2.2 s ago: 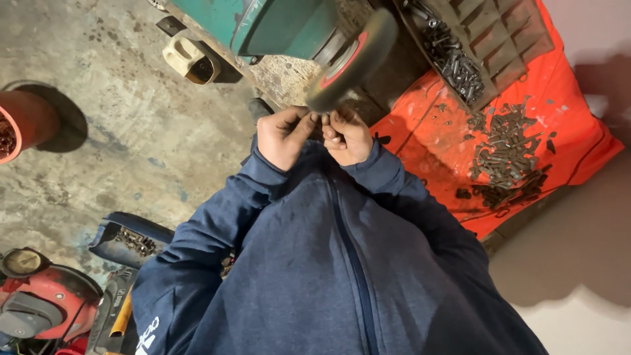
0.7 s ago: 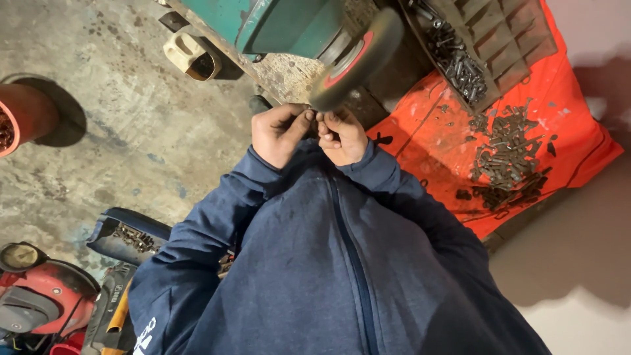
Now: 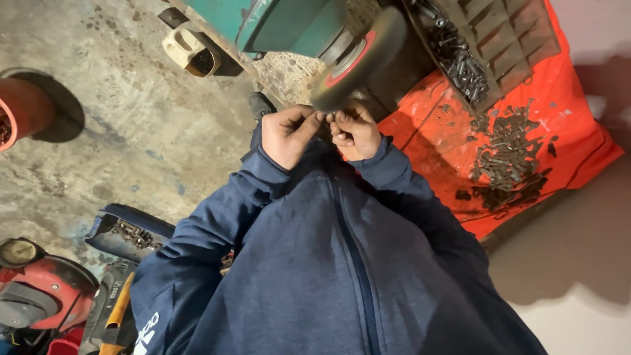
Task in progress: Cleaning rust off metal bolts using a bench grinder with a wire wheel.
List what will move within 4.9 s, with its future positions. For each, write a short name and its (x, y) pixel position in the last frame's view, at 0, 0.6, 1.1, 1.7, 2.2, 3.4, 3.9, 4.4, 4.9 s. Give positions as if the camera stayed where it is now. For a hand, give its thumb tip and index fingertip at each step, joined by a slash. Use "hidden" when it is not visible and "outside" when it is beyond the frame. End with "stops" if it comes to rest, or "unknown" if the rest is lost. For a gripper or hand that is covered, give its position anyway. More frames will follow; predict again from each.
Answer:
left hand: (318, 116)/(322, 117) (312, 116)/(316, 116) (310, 117)/(314, 115) (317, 114)/(314, 112) (316, 113)/(316, 113) (312, 117)/(314, 113) (314, 111)/(316, 112) (310, 109)/(313, 106) (311, 109)/(312, 107)
right hand: (342, 112)/(336, 115) (334, 116)/(329, 116) (331, 116)/(320, 126) (338, 113)/(330, 121) (339, 111)/(331, 119) (323, 115)/(323, 108) (324, 111)/(326, 107) (322, 110)/(326, 106) (321, 107)/(321, 106)

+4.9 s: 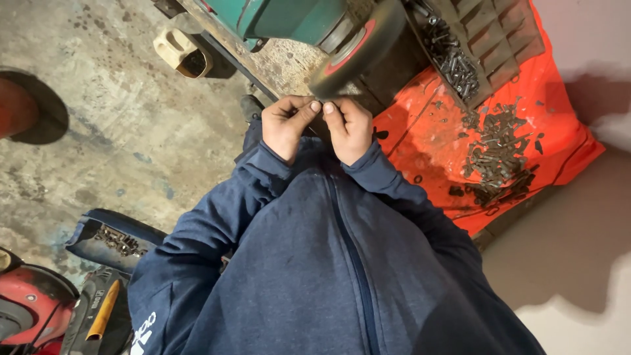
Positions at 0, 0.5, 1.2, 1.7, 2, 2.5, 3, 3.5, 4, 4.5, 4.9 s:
small rusty metal bolt: (321, 102) (322, 102) (322, 102) (322, 101) (322, 104) (332, 117) hidden hidden hidden hidden hidden
small rusty metal bolt: hidden hidden hidden hidden hidden hidden hidden (475, 146) (465, 138) (344, 132) (313, 119)
left hand: (315, 107)/(315, 105) (315, 107)/(315, 104) (314, 105)/(316, 101) (316, 106)/(316, 101) (316, 109)/(316, 104) (318, 130)/(315, 127) (335, 151)/(332, 159) (372, 153)/(359, 161) (368, 170)/(379, 144) (334, 136)/(338, 130) (304, 124)/(310, 117)
right hand: (326, 104)/(325, 103) (329, 103)/(328, 104) (328, 103)/(325, 117) (328, 103)/(315, 105) (329, 104)/(315, 104) (347, 113)/(340, 116) (516, 92)/(515, 89) (470, 155)/(476, 149) (462, 143)/(469, 142) (352, 139)/(358, 132) (319, 126)/(321, 115)

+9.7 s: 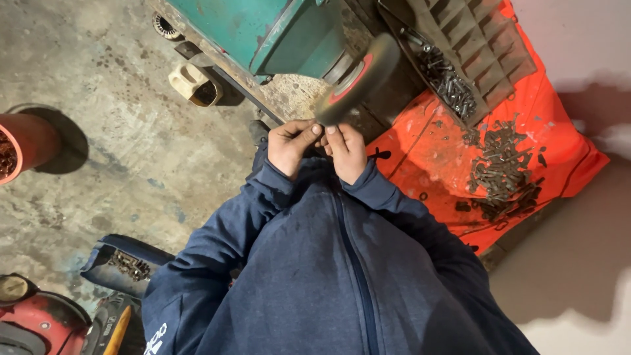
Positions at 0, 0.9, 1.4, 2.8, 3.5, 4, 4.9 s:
small rusty metal bolt: (323, 126) (323, 125) (324, 127) (329, 124) (329, 128) (326, 128) (329, 141)
left hand: (316, 127)/(322, 126) (315, 126)/(323, 127) (316, 128)/(321, 128) (322, 131)/(317, 128) (323, 132)/(318, 129) (319, 133)/(316, 131) (315, 153)/(323, 139)
right hand: (330, 126)/(320, 131) (330, 125)/(320, 132) (332, 126)/(322, 134) (336, 126)/(326, 133) (335, 128)/(326, 134) (333, 129)/(323, 136) (335, 147)/(333, 142)

